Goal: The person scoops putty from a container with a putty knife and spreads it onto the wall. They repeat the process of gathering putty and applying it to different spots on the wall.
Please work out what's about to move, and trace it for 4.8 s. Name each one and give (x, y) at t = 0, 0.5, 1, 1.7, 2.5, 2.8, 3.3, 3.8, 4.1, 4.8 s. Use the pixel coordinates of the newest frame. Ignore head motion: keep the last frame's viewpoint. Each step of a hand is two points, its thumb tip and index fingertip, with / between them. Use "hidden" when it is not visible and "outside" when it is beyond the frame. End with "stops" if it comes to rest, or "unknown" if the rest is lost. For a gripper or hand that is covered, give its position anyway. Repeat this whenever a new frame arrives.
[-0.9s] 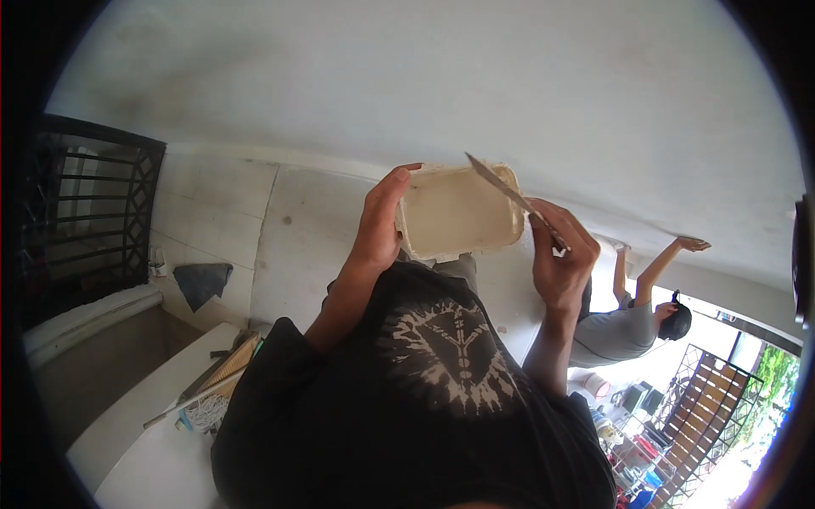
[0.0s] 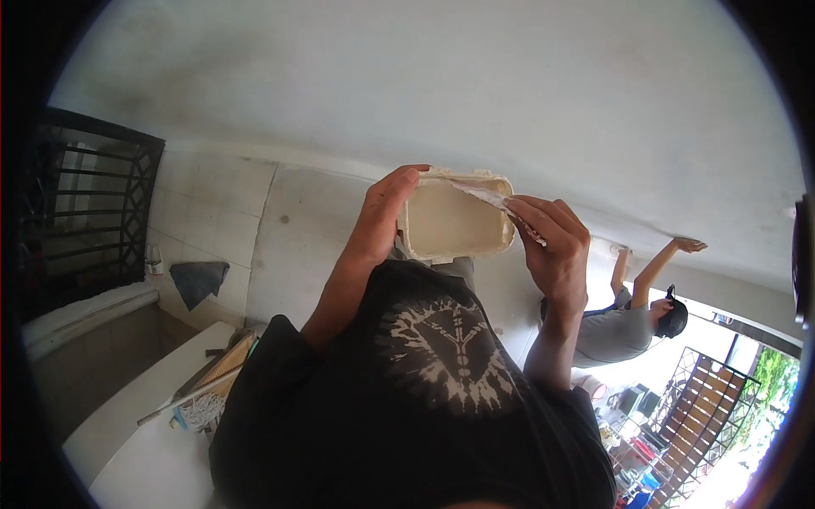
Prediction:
cream plastic putty container: (456, 215) (467, 219) (463, 216) (460, 200) (449, 187) (446, 183) (455, 193) stops
metal putty knife: (502, 206) (505, 204) (504, 202) (457, 218) (499, 199) (507, 195) (500, 220) (498, 224) (491, 220) (475, 221)
left hand: (408, 172)/(432, 173) (420, 172)/(446, 175) (418, 171)/(445, 173) (405, 162)/(433, 160) (393, 157)/(419, 152) (391, 156)/(416, 150) (407, 160)/(431, 157) (411, 161)/(434, 160) (417, 162)/(440, 162) (420, 161)/(442, 162)
right hand: (519, 221)/(516, 201) (525, 223)/(521, 202) (531, 225)/(524, 203) (485, 236)/(471, 219) (522, 228)/(511, 200) (532, 221)/(532, 199) (518, 233)/(510, 214) (510, 228)/(504, 214) (505, 221)/(497, 210) (491, 222)/(482, 212)

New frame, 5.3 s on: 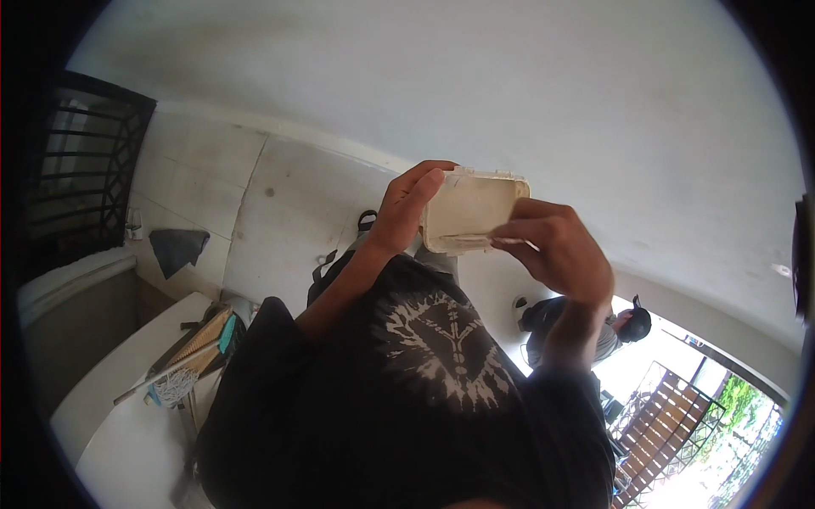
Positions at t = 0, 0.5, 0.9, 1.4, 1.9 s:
metal putty knife: (489, 239) (489, 243) (495, 239) (507, 252) (506, 227)
right hand: (509, 245)/(505, 233) (511, 248)/(507, 238) (516, 246)/(511, 237) (527, 247)/(522, 242) (517, 237)/(520, 230)

